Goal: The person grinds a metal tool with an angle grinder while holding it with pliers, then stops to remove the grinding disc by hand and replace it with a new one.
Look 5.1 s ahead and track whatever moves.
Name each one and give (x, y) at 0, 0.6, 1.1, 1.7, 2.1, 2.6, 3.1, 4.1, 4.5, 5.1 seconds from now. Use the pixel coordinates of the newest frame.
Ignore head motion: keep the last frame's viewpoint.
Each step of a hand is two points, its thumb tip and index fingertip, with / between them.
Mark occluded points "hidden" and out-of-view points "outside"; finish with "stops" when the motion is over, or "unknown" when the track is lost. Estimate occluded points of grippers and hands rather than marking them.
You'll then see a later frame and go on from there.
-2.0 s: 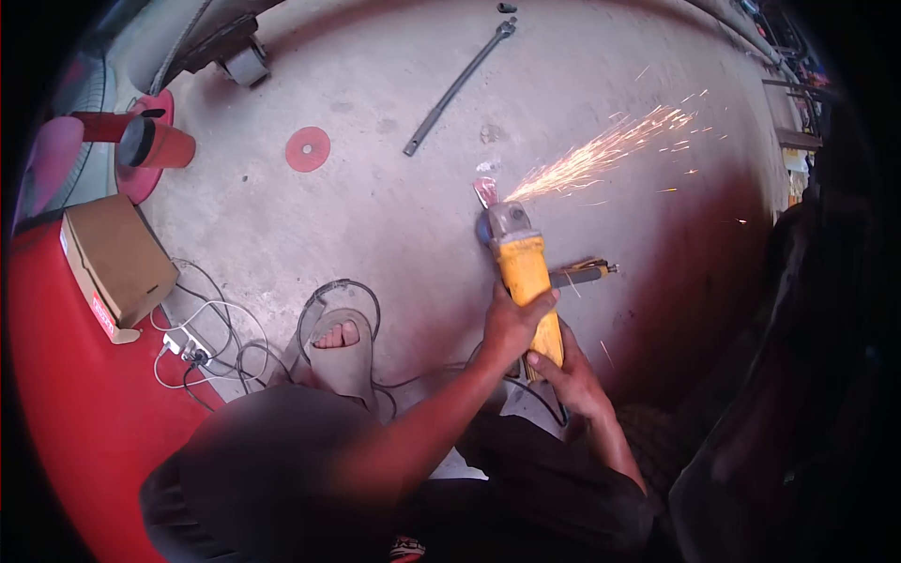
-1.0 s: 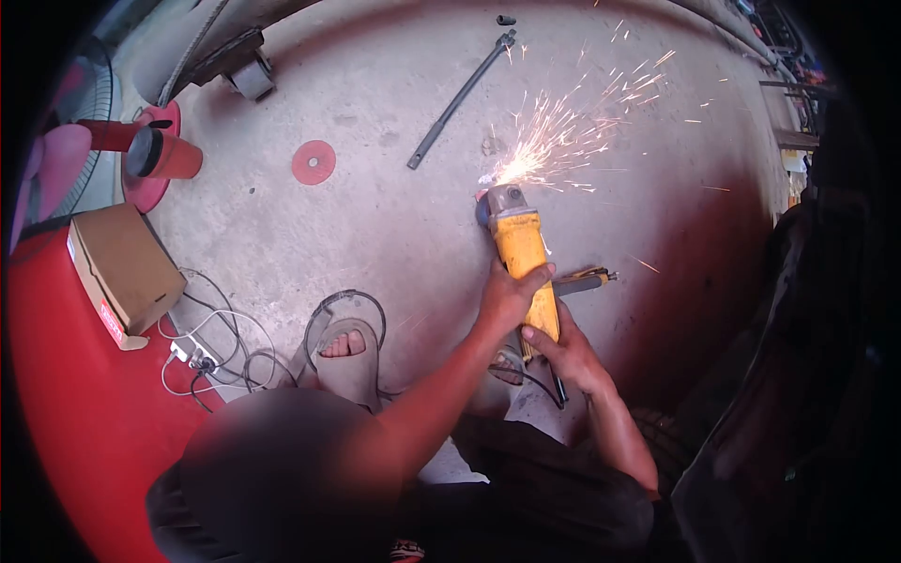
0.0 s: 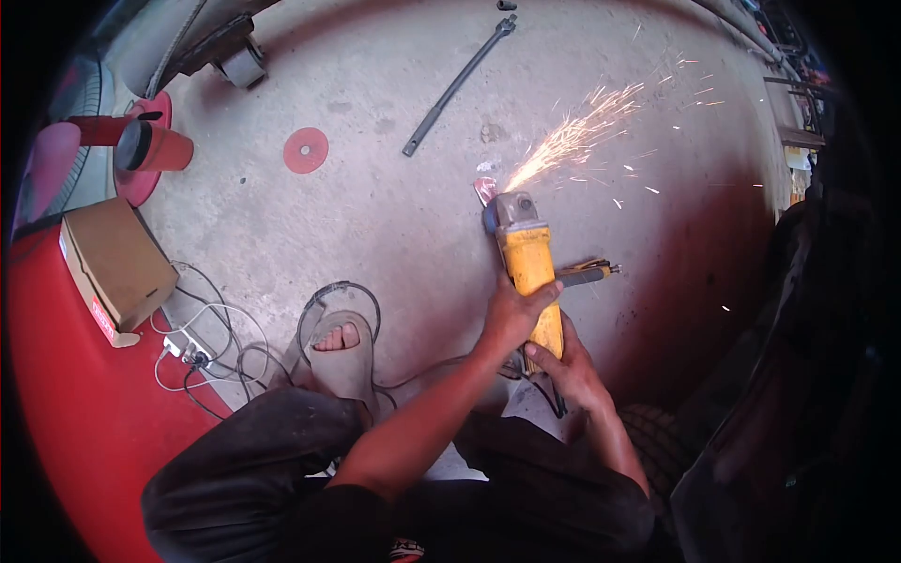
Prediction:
yellow angle grinder: (531, 270) (530, 267) (535, 278) (536, 282) (525, 240) (529, 254) (539, 285) (522, 247) (528, 276) (524, 242)
dark gray grinding disc: (491, 218) (490, 213) (497, 223) (497, 227) (487, 188) (492, 200) (504, 229) (486, 196) (495, 220) (487, 190)
left hand: (554, 284)/(525, 269) (552, 279)/(525, 264) (560, 289)/(530, 269) (556, 295)/(531, 275) (551, 245)/(524, 236) (553, 264)/(528, 251) (557, 298)/(531, 279) (544, 256)/(514, 249) (550, 289)/(515, 275) (543, 246)/(518, 241)
right hand: (526, 347)/(546, 309) (523, 342)/(546, 299) (526, 350)/(548, 310) (520, 357)/(544, 312) (519, 314)/(538, 284) (520, 325)/(538, 293) (523, 359)/(544, 321) (516, 320)/(530, 286) (514, 351)/(530, 316) (517, 314)/(534, 283)

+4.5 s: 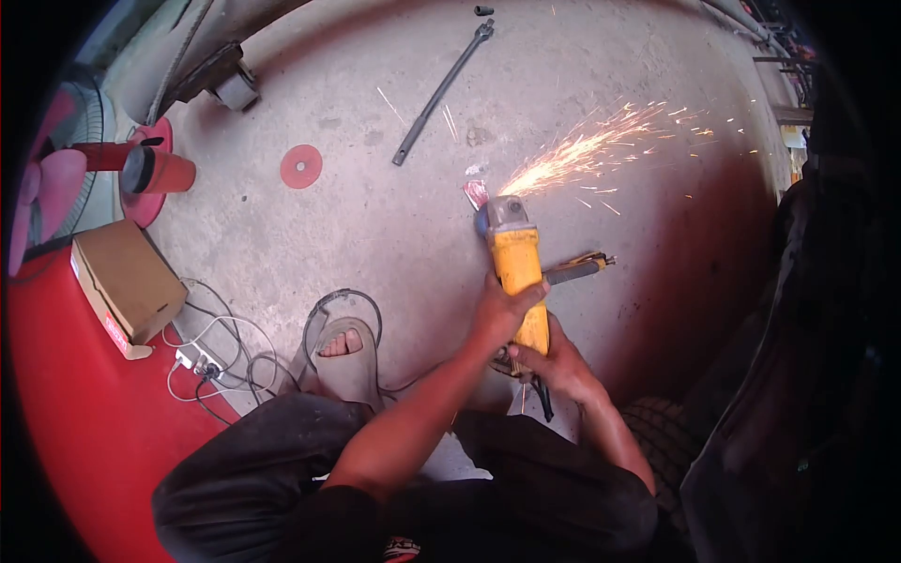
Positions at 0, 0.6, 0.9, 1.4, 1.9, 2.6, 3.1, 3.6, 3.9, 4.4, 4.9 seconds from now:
yellow angle grinder: (521, 273) (514, 240) (516, 237) (513, 229) (514, 229) (511, 229) (516, 230) stops
dark gray grinding disc: (484, 221) (474, 192) stops
left hand: (543, 284)/(510, 274) (532, 242)/(509, 239) (536, 239)/(514, 233) (534, 233)/(514, 229) (540, 234)/(521, 226) (531, 231)/(514, 228) (541, 235)/(523, 228) (538, 241)/(520, 232) (532, 241)/(515, 234) (532, 238)/(515, 234) (539, 244)/(521, 236)
right hand: (509, 347)/(526, 313) (509, 310)/(528, 280) (510, 308)/(530, 279) (513, 301)/(534, 269) stops

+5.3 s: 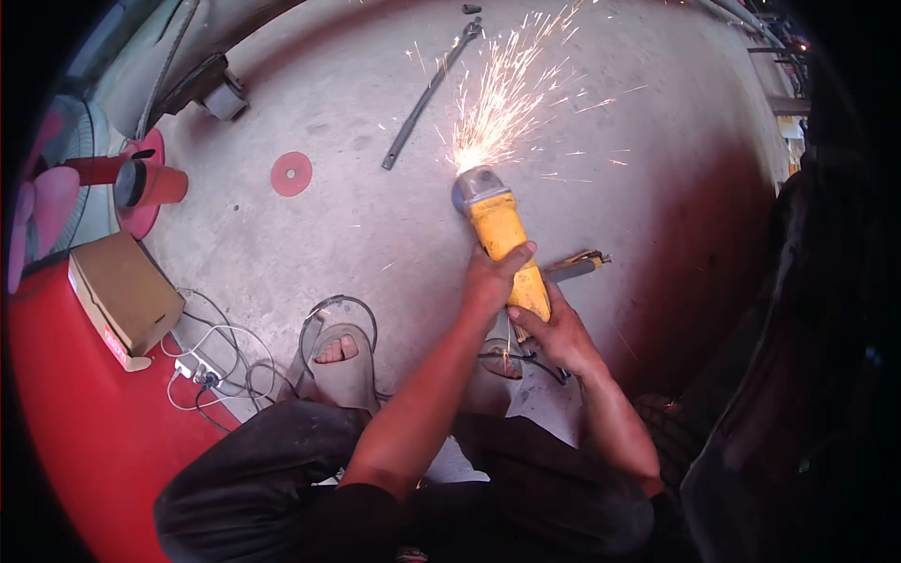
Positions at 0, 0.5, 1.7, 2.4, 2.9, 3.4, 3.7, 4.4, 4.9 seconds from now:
yellow angle grinder: (505, 238) (509, 234) (509, 246) (515, 266) (511, 247) (514, 264) (512, 274) (510, 265) (504, 250)
dark gray grinding disc: (462, 194) (466, 191) (465, 201) (472, 216) (469, 203) (474, 218) (477, 219) (474, 212) (471, 200)
left hand: (525, 242)/(505, 237) (535, 237)/(518, 230) (532, 251)/(512, 244) (538, 269)/(510, 263) (537, 251)/(513, 248) (539, 274)/(519, 267) (535, 278)/(514, 268) (531, 271)/(514, 263) (526, 252)/(512, 247)
right hand: (511, 309)/(533, 276) (509, 303)/(531, 269) (512, 317)/(536, 279) (517, 338)/(535, 295) (511, 326)/(533, 283) (508, 362)/(528, 302) (507, 375)/(527, 304) (506, 371)/(524, 298) (499, 357)/(516, 284)

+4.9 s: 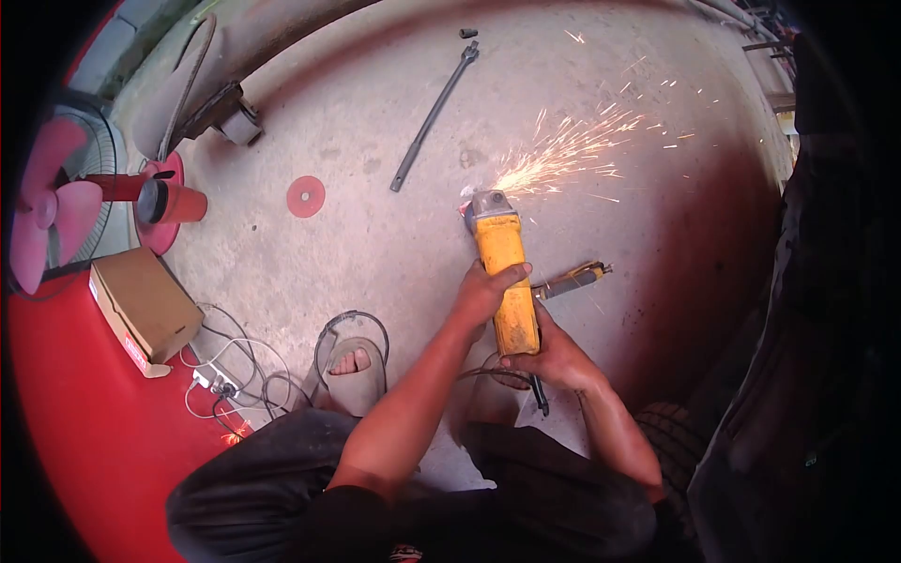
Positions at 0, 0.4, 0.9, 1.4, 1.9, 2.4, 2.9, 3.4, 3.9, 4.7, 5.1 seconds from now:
yellow angle grinder: (505, 263) (516, 305) (507, 265) (513, 300) (516, 309) (520, 313) (579, 322) (580, 334) (572, 364) (554, 359) (541, 356)
dark gray grinding disc: (473, 217) (481, 253) (470, 220) (474, 250) (476, 260) (489, 258) (551, 237) (534, 264) (559, 304) (539, 289) (513, 288)
small metal lock nut: hidden hidden hidden hidden hidden hidden hidden (526, 264) (524, 273) (522, 287) (510, 285)
left hand: (526, 264)/(514, 261) (539, 308)/(514, 300) (527, 266)/(512, 264) (537, 305)/(511, 299) (539, 321)/(509, 311) (546, 323)/(507, 305) (570, 366)/(543, 305) (551, 288)/(506, 237) (558, 347)/(619, 274) (521, 313)/(512, 267) (501, 307)/(484, 243)
right hand: (503, 364)/(518, 295) (511, 406)/(521, 335) (503, 344)/(516, 305) (512, 387)/(519, 339) unknown

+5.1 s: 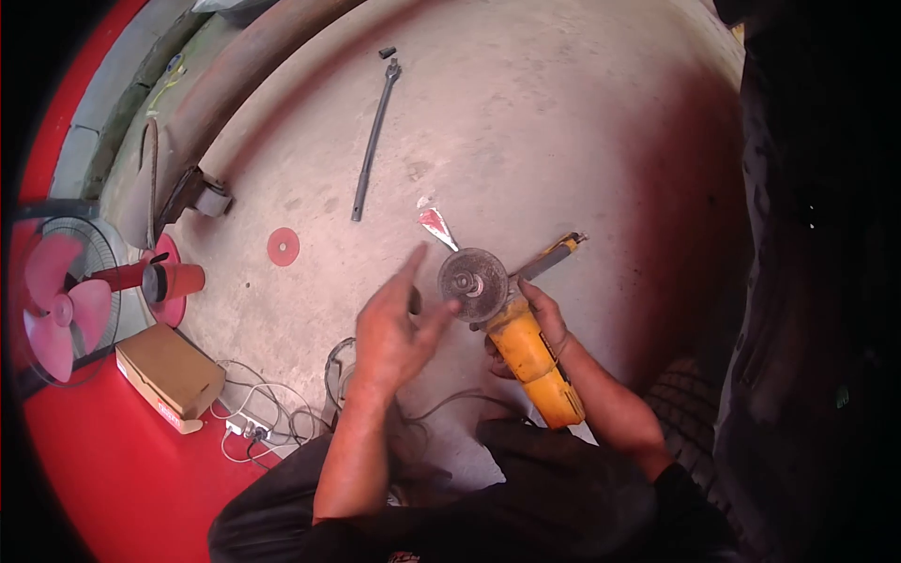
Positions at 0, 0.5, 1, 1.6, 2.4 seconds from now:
yellow angle grinder: (522, 343) (503, 343) (533, 339) (535, 347) (544, 346)
dark gray grinding disc: (473, 284) (408, 294) (363, 254) stops
red sanding disc: (283, 246) (283, 246) (285, 245) (481, 278) (499, 277)
small metal lock nut: (463, 283) (422, 296) (390, 306) hidden hidden
left hand: (452, 307)/(420, 251) (429, 321)/(414, 242) (292, 251)/(273, 229) (470, 262)/(470, 260) (478, 257)/(477, 264)
right hand: (524, 274)/(477, 318) (491, 282)/(464, 320) (538, 274)/(492, 303) (540, 273)/(490, 308) (548, 272)/(499, 301)

